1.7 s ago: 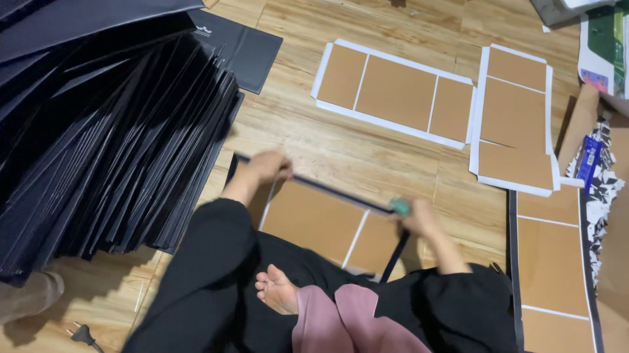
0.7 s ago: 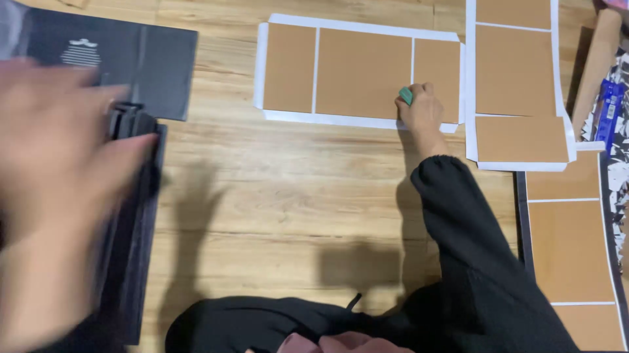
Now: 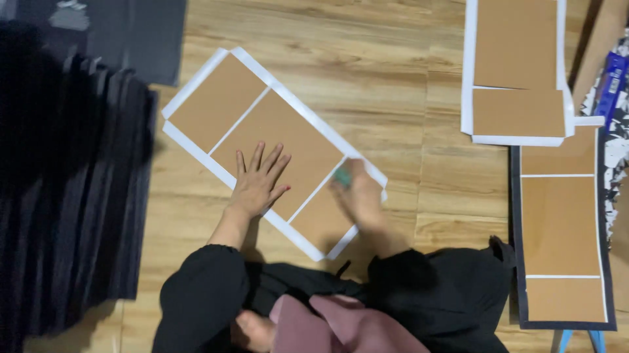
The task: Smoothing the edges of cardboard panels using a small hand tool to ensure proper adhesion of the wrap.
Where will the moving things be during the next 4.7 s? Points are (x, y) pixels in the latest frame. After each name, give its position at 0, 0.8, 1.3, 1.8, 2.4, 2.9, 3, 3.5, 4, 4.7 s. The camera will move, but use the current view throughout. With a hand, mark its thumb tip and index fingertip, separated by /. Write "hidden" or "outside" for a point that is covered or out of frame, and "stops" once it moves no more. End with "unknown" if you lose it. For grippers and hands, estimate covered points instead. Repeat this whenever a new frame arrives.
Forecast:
small green smoothing tool: (342, 177) (339, 210) (324, 164) (348, 225) (323, 207) (309, 182) (311, 184) (281, 140) (266, 107) (261, 118)
cardboard panel with black-and-white wrap: (278, 153) (259, 172) (253, 177) (256, 179) (251, 179) (252, 179) (251, 178) (249, 183) (251, 185) (248, 180)
left hand: (290, 186)/(290, 156) (296, 184)/(313, 157) (288, 192)/(309, 160) (288, 195)/(307, 158) (284, 196)/(297, 149) (278, 186)/(276, 126) (277, 186)/(274, 124) (277, 186)/(262, 118) (263, 166)/(248, 110) (259, 164)/(235, 98)
right hand: (334, 186)/(347, 167) (335, 222)/(341, 200) (324, 171)/(323, 159) (352, 229)/(351, 223) (330, 210)/(333, 210) (314, 186)/(316, 183) (315, 191)/(315, 182) (288, 141)/(290, 138) (269, 115)/(272, 105) (264, 122)/(265, 116)

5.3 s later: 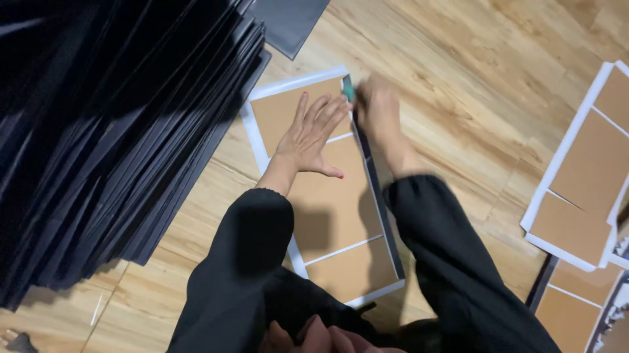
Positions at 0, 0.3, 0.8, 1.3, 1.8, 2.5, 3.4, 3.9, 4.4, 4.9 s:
small green smoothing tool: (349, 91) (376, 146) (395, 162) (372, 147) (403, 229) (439, 285) (466, 285) (435, 249) (403, 264) (457, 277)
cardboard panel with black-and-white wrap: (324, 194) (324, 194) (333, 197) (332, 198) (334, 199) (330, 203) (341, 210) (346, 212) (348, 211) (336, 198)
left hand: (340, 179)/(349, 106) (342, 180)/(354, 111) (355, 220)/(342, 152) (352, 221)/(339, 155) (368, 254)/(394, 196) (361, 267)/(401, 242) (391, 282)/(404, 270) (395, 282)/(402, 272) (389, 263)/(408, 244) (368, 277)/(402, 254)
right hand: (360, 101)/(360, 99) (374, 153)/(382, 146) (389, 170)/(399, 165) (373, 154)/(379, 147) (400, 232)/(407, 224) (437, 292)/(446, 283) (463, 287)/(471, 276) (429, 255)/(436, 244) (406, 271)/(409, 269) (452, 284)/(462, 276)

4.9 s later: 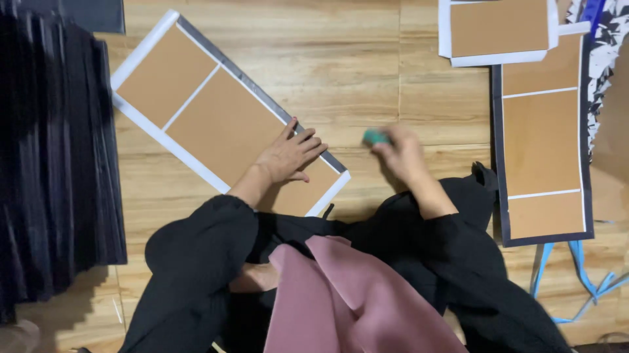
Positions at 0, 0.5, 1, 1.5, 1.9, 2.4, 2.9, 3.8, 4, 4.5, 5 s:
small green smoothing tool: (374, 137) (423, 131) (394, 130) (332, 129) (335, 167) (311, 135) (310, 140) (274, 112) (269, 124) (237, 96) (234, 106)
cardboard panel with black-and-white wrap: (230, 130) (238, 117) (254, 85) (228, 121) (221, 117) (216, 118) (213, 119) (223, 132) (221, 131) (224, 142) (222, 141)
left hand: (307, 183)/(324, 147) (329, 118)/(331, 105) outside (301, 164)/(314, 113) (303, 160)/(304, 118) (284, 134)/(290, 127) (282, 129)/(284, 126) (244, 110)/(247, 105) (239, 99)/(240, 99) (203, 89)/(209, 73) (203, 86)/(206, 76)
right hand: (374, 146)/(378, 133) (426, 121)/(424, 107) (384, 126)/(370, 127) (324, 145)/(331, 127) (330, 173)/(325, 144) (312, 137)/(312, 132) (310, 143)/(316, 141) (279, 118)/(281, 111) (269, 130)/(272, 125) (238, 104)/(241, 96) (238, 112)/(238, 104)

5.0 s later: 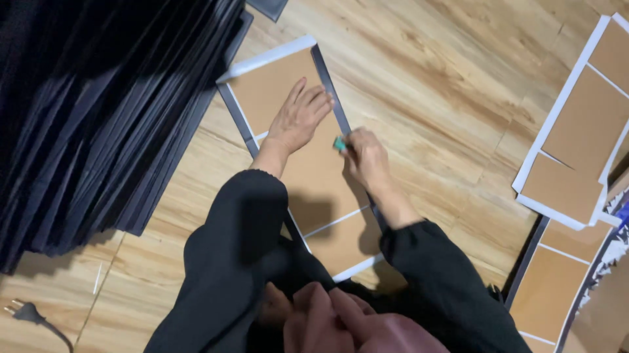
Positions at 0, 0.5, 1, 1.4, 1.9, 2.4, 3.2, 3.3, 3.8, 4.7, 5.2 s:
small green smoothing tool: (340, 144) (326, 95) (319, 45) (374, 182) (427, 249) (461, 231) (421, 161) (419, 145) (391, 236) (408, 239) (481, 263)
cardboard panel with black-and-white wrap: (310, 169) (312, 171) (314, 171) (315, 179) (308, 177) (335, 181) (314, 174) (311, 173) (306, 174) (312, 175) (299, 170)
left hand: (323, 112)/(330, 105) (325, 114)/(323, 115) (317, 112)/(317, 108) (352, 176)/(359, 124) (349, 191)/(364, 174) (387, 174)/(370, 145) (398, 213)/(417, 196) (394, 207)/(409, 196) (388, 199)/(411, 192) (387, 229)/(425, 205) (400, 180)/(393, 183)
right hand: (340, 151)/(346, 145) (326, 103)/(328, 93) (318, 50)/(324, 40) (373, 189)/(378, 181) (439, 242)/(435, 237) (433, 229)/(452, 232) (419, 166)/(428, 155) (418, 153)/(423, 146) (392, 241)/(396, 240) (412, 244)/(413, 242) (484, 256)/(487, 245)

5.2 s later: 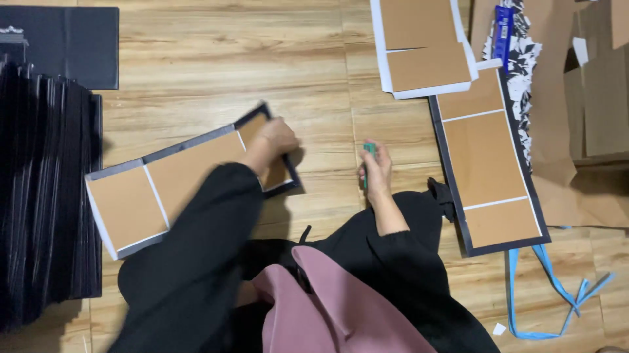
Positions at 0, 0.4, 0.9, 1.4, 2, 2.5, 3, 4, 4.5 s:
small green smoothing tool: (369, 159) (387, 155) (341, 147) (311, 166) (283, 93) (282, 105) (315, 176) (395, 106) (440, 93)
cardboard panel with black-and-white wrap: (200, 176) (209, 171) (224, 163) (222, 162) (213, 163) (213, 166) (210, 166) outside hidden
right hand: (362, 152)/(366, 143) (403, 129)/(369, 129) (324, 153)/(331, 154) (311, 169)/(318, 150) (292, 103)/(289, 97) (289, 110)/(285, 105) (317, 180)/(319, 175) (387, 106)/(389, 110) (412, 97)/(426, 91)

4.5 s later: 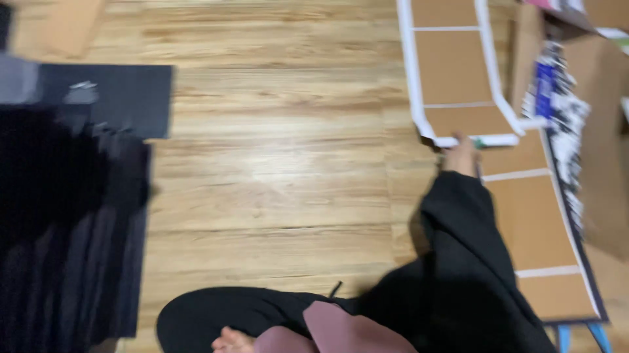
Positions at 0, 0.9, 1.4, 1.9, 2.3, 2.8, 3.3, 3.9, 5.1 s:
small green smoothing tool: (478, 143) (385, 212) (396, 253) (371, 238) (343, 217) (348, 219) (328, 241) (353, 217) (319, 227)
cardboard panel with black-and-white wrap: (453, 67) (318, 188) (319, 181) (261, 173) (265, 186) (264, 187) (259, 189) (260, 191) (250, 191)
right hand: (447, 146)/(462, 140) (370, 226)/(380, 217) (376, 236)/(386, 238) (345, 234)/(361, 233) (331, 229)/(347, 214) (333, 228)/(345, 222) (328, 240)/(328, 219) (345, 228)/(352, 212) (316, 231)/(314, 206)

